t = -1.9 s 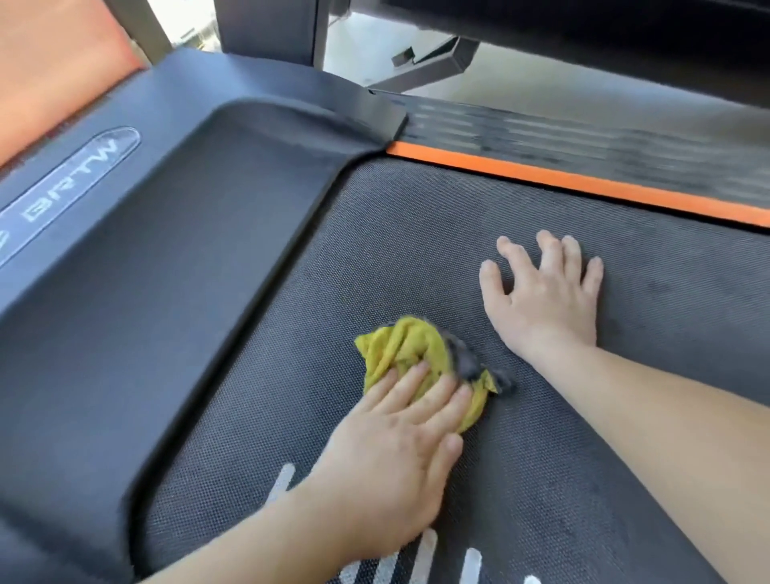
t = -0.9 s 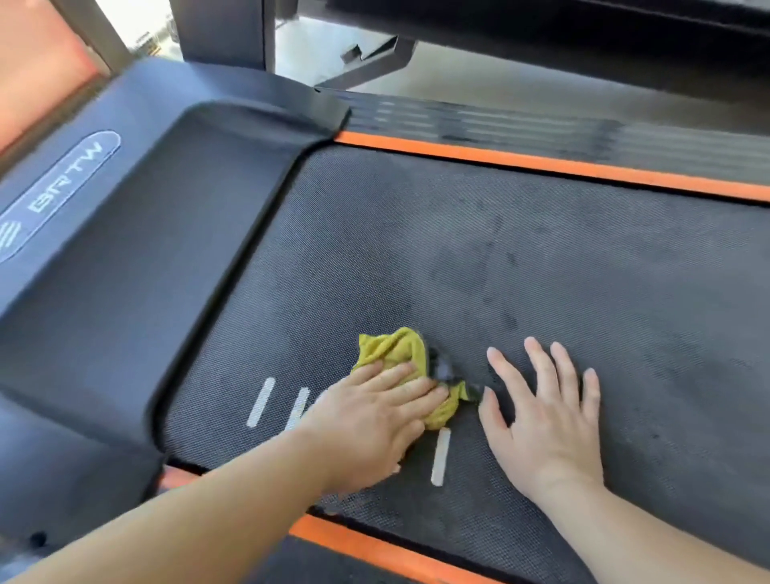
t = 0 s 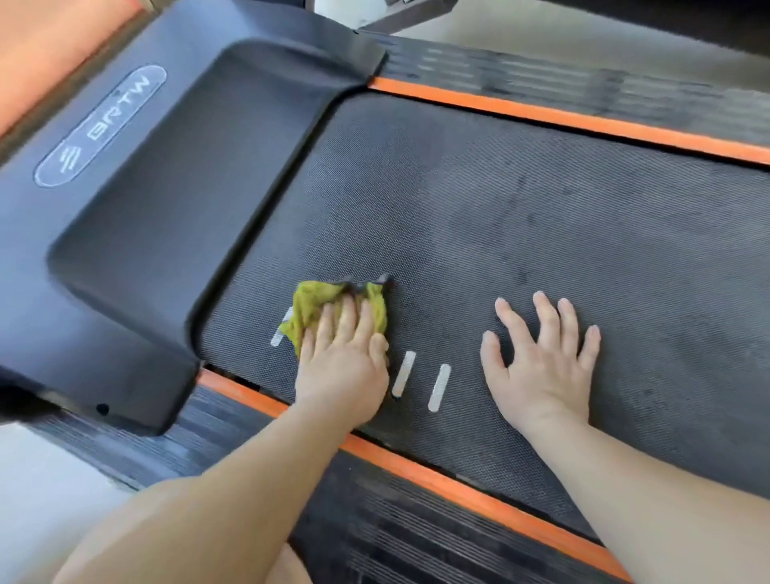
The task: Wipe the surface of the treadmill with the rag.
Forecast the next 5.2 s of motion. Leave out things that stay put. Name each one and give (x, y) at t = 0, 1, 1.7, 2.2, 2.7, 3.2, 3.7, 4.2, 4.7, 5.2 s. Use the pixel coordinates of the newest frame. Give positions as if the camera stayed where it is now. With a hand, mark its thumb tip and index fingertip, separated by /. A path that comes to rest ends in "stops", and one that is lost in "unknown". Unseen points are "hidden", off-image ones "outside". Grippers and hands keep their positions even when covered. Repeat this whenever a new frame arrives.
yellow-green and gray rag: (339, 313) (383, 387) (389, 370) (367, 321) (421, 360) (423, 293) (414, 239) (464, 265) (414, 223) (441, 232)
left hand: (377, 334)/(365, 296) (450, 413)/(428, 366) (434, 407)/(443, 357) (404, 331)/(394, 291) (466, 403)/(467, 346) (442, 312)/(447, 273) (464, 259)/(454, 220) (496, 294)/(506, 255) (444, 238)/(442, 204) (492, 254)/(486, 218)
right hand: (492, 335)/(505, 302) (492, 337)/(506, 305) (491, 337)/(506, 304) (491, 337)/(505, 304) (492, 337)/(503, 305) (541, 317)/(547, 284) (537, 312)/(548, 273) stops

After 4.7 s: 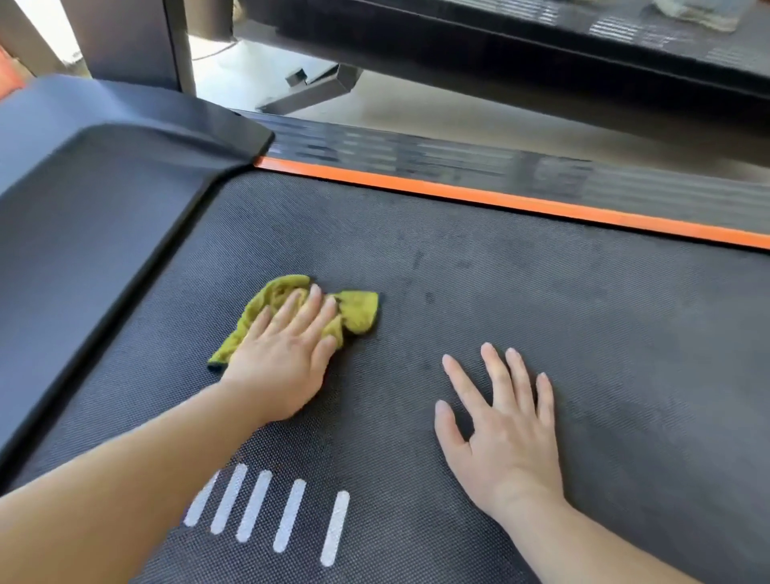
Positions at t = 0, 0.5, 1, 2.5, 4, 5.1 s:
yellow-green and gray rag: (297, 317) (329, 324) (374, 338) (342, 466) (327, 461) (365, 325)
left hand: (331, 332)/(331, 290) (386, 346)/(380, 302) (398, 368)/(413, 326) (389, 511)/(376, 433) (342, 488)/(345, 422) (361, 329)/(377, 300)
right hand: (442, 405)/(450, 357) (442, 404)/(450, 356) (443, 407)/(453, 363) (442, 404)/(453, 357) (444, 405)/(453, 358) (447, 334)/(461, 293)

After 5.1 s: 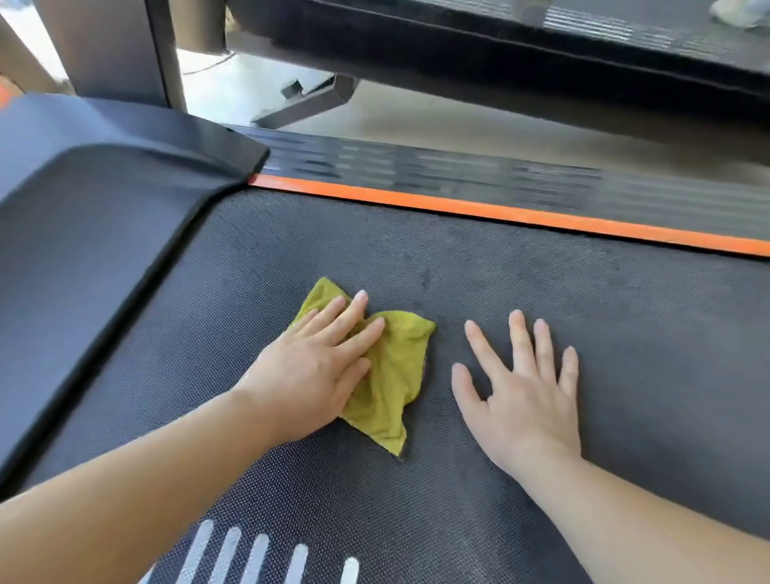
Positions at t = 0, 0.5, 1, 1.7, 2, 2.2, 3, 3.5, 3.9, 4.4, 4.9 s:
yellow-green and gray rag: (371, 359) (356, 303) (365, 288) (337, 260) (375, 277) (416, 303) (400, 294) (371, 245) (374, 233) (428, 243) (393, 233)
left hand: (366, 364)/(383, 328) (394, 319)/(384, 275) (397, 293)/(393, 253) (370, 273)/(367, 238) (392, 284)/(400, 249) (450, 334)/(459, 293) (403, 306)/(419, 273) (389, 260)/(390, 228) (401, 244)/(393, 211) (449, 271)/(454, 239) (390, 244)/(388, 218)

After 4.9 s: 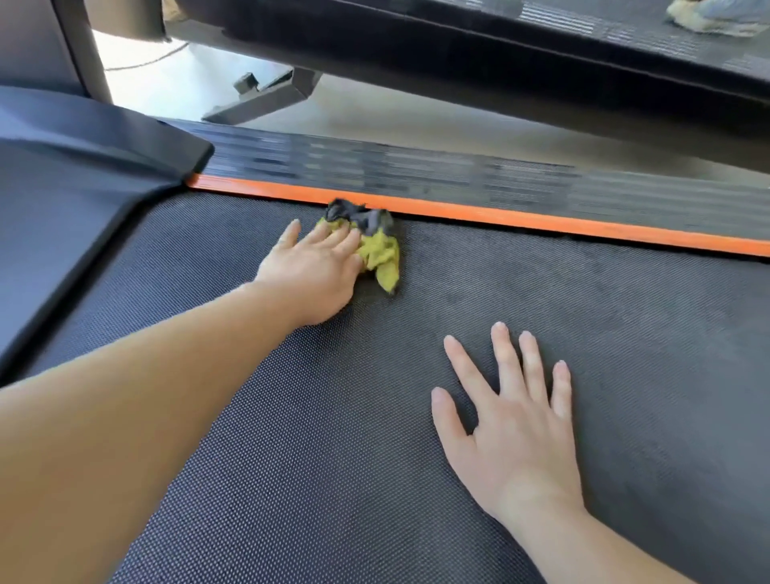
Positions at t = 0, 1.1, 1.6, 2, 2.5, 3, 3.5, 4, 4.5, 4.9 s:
yellow-green and gray rag: (359, 241) (431, 285) (400, 297) (400, 297) (469, 217) (450, 306) (450, 296) (450, 290) (549, 338) (527, 366)
left hand: (356, 252)/(354, 223) (403, 329)/(419, 305) (368, 373)/(351, 328) stops
right hand: (441, 391)/(451, 334) (442, 390)/(453, 334) (440, 393)/(452, 337) (396, 360)/(372, 301) (446, 261)/(463, 241) (436, 361)/(407, 322) (439, 292)/(467, 292) (436, 299)/(452, 307) (548, 243)/(542, 230) (495, 376)/(465, 331)

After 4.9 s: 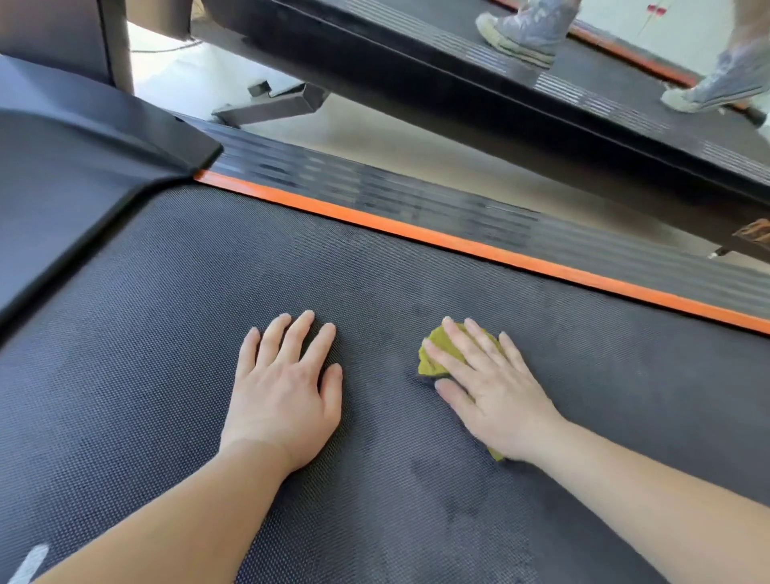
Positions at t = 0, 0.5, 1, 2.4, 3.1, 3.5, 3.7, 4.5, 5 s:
yellow-green and gray rag: (462, 371) (389, 349) (420, 349) (414, 349) (434, 278) (405, 270) (413, 274) (390, 270) (450, 271)
right hand: (441, 381)/(424, 341) (372, 369)/(382, 294) (454, 321)/(455, 317) (404, 393)/(396, 358) (402, 284)/(396, 265) (414, 292)/(393, 264) (396, 292)/(389, 264) (399, 284)/(384, 260) (456, 297)/(446, 274)

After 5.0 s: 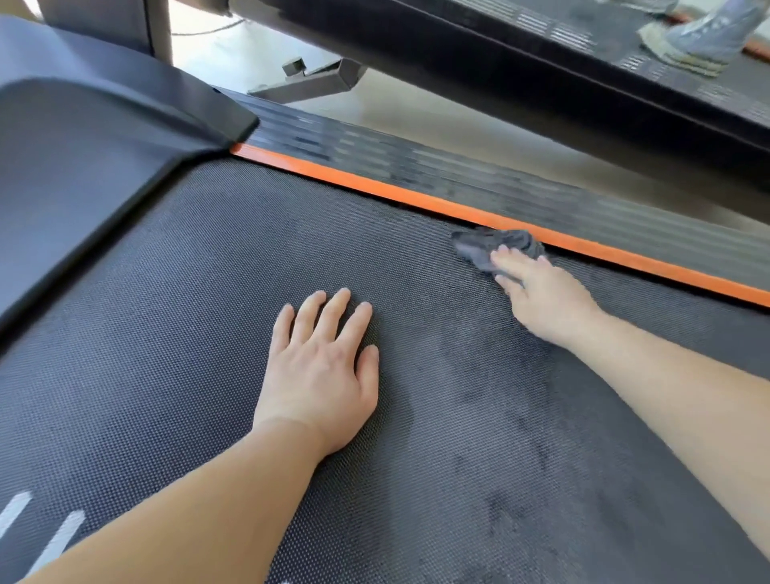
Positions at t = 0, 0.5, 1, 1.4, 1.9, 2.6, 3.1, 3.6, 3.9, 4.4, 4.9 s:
yellow-green and gray rag: (499, 250) (467, 404) (452, 359) (414, 467) (414, 351) (392, 445) (420, 495) (457, 462) outside outside (471, 534)
left hand: (371, 346)/(363, 305) (355, 354)/(359, 305) (317, 468)/(306, 405) (315, 471)/(305, 408) (315, 469)/(304, 402) stops
right hand: (501, 281)/(490, 256) (459, 450)/(431, 406) (433, 378)/(425, 335) (411, 549)/(376, 485) (393, 393)/(384, 351) (373, 552)/(340, 491) (437, 561)/(395, 497) (471, 532)/(433, 464) outside outside outside/(404, 524)

